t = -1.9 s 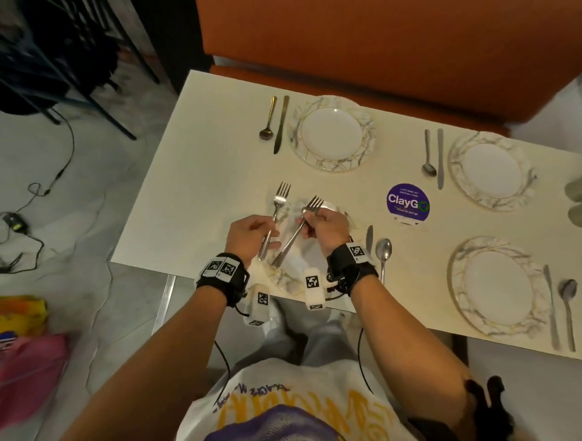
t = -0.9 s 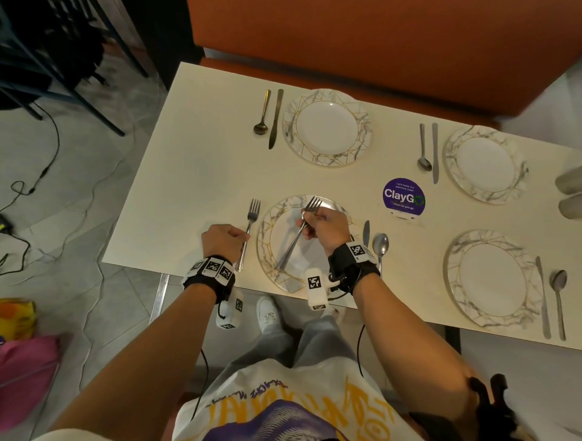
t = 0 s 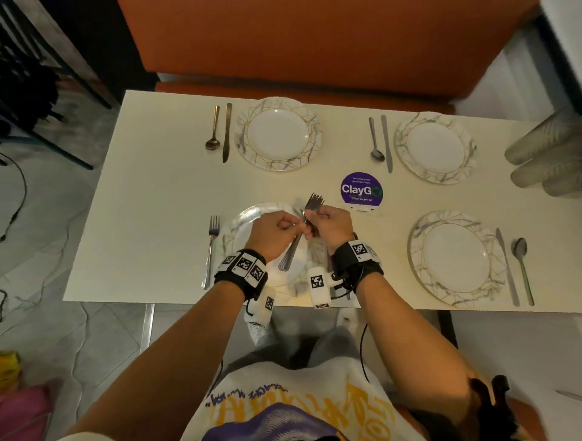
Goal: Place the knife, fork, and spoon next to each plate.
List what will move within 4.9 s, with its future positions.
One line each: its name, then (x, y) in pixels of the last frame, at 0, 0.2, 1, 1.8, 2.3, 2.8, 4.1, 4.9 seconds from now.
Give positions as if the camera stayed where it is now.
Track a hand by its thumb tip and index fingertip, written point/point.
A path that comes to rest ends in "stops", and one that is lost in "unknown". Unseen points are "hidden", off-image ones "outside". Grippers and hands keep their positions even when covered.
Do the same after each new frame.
silver fork: hidden (336, 235) (424, 242) (404, 255) (406, 257) (410, 271) stops
silver fork: (300, 233) (339, 236) (424, 240) (435, 247) (442, 248) (437, 246) (444, 173) (484, 157)
left hand: (303, 225)/(299, 223) (341, 231)/(337, 225) (419, 239)/(414, 234) (395, 256)/(401, 253) (395, 258)/(401, 258) (405, 237)/(402, 240) (445, 161)/(438, 164) (493, 134)/(487, 144)
right hand: (306, 214)/(305, 218) (341, 211)/(341, 218) (424, 219)/(423, 222) (437, 228)/(438, 230) (446, 231)/(445, 231) (444, 229)/(442, 229) (459, 200)/(458, 191) (497, 158)/(494, 156)

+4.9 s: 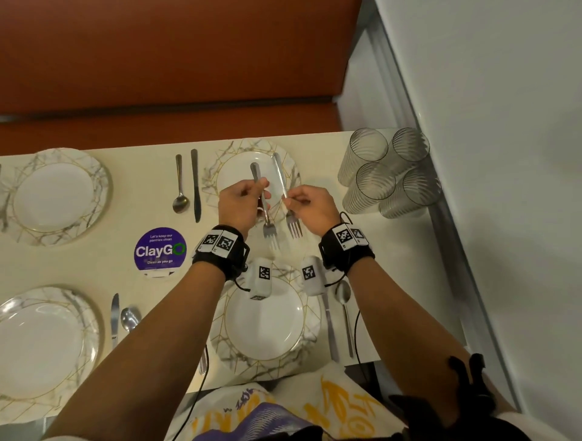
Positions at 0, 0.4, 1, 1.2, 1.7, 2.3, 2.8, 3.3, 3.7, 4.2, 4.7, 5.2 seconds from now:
silver fork: (286, 195) (309, 198) (307, 191) (306, 179) (306, 175) stops
silver fork: (264, 206) (253, 212) (248, 215) (242, 217) (243, 217) (243, 219) (225, 226) (133, 220) (100, 216) (117, 196) (121, 193) (121, 189)
left hand: (264, 179)/(267, 188) (251, 185)/(261, 193) (247, 188)/(255, 196) (243, 193)/(250, 197) (242, 203)/(250, 199) (239, 211)/(245, 198) (219, 223)/(221, 221) (132, 252)/(130, 245) (78, 246)/(90, 247) (89, 271)/(102, 265) (98, 268)/(108, 264) (97, 268)/(107, 264)
right hand: (287, 200)/(287, 196) (311, 204)/(310, 203) (311, 194)/(312, 196) (307, 182)/(307, 187) (310, 178)/(306, 188) (311, 177)/(308, 175) (221, 200)/(225, 203) (127, 225)/(135, 224) (90, 221)/(95, 224) (109, 199)/(119, 206) (113, 195)/(124, 198) (120, 193)/(127, 198)

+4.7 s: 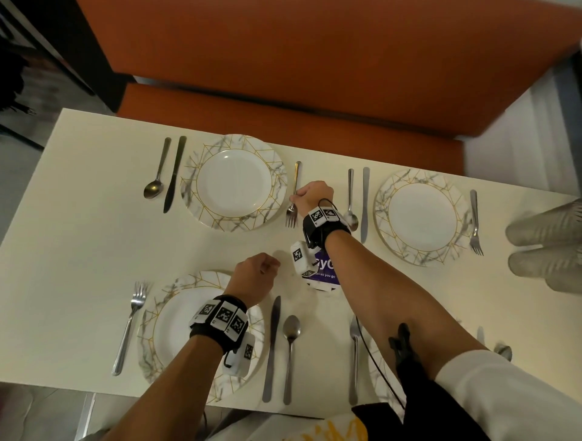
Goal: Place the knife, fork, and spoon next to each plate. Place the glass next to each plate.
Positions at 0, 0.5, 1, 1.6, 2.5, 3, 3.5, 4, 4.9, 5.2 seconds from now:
ribbed drinking glass: (544, 263) (544, 263) (544, 263) (544, 263) (562, 277) (375, 252) (188, 241) (168, 230) (174, 242) (174, 242)
ribbed drinking glass: (566, 281) (566, 281) (566, 281) (566, 281) (571, 282) (424, 250) (273, 252) (263, 253) (271, 272) (271, 272)
left hand: (272, 267)/(279, 264) (272, 267)/(279, 265) (341, 263)/(347, 264) outside outside (403, 282)/(384, 233) (205, 251)/(167, 218) (183, 236)/(149, 203) (204, 224)/(176, 185) (350, 226)/(350, 212)
right hand: (293, 195)/(297, 200) (304, 196)/(304, 201) (383, 238)/(374, 234) outside outside (443, 279)/(473, 239) (257, 287)/(278, 234) (240, 279)/(259, 233) (293, 269)/(309, 240) (417, 272)/(415, 261)

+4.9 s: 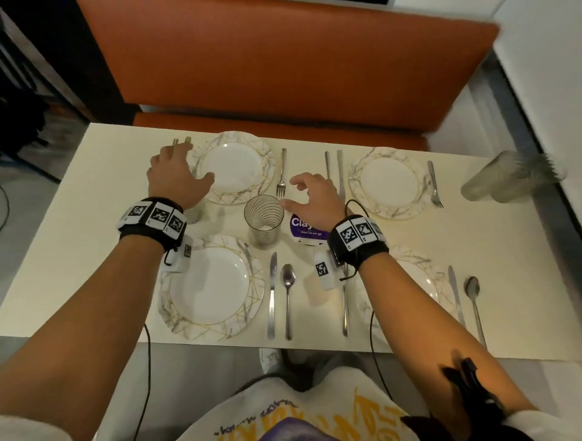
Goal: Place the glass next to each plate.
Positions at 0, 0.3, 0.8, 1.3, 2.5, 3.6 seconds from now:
ribbed drinking glass: (491, 176) (491, 176) (491, 176) (489, 174) (379, 198) (363, 208)
ribbed drinking glass: (527, 180) (527, 180) (527, 180) (508, 179) (436, 228) (446, 232)
left hand: (211, 176)/(189, 150) (321, 165)/(320, 158) (497, 170)/(496, 164) (526, 190)/(521, 147) (410, 206)/(396, 169) (403, 226)/(369, 179)
right hand: (281, 199)/(292, 183) (375, 193)/(373, 188) (525, 181)/(522, 176) (541, 178)/(552, 146) (456, 231)/(468, 203) (459, 235)/(482, 205)

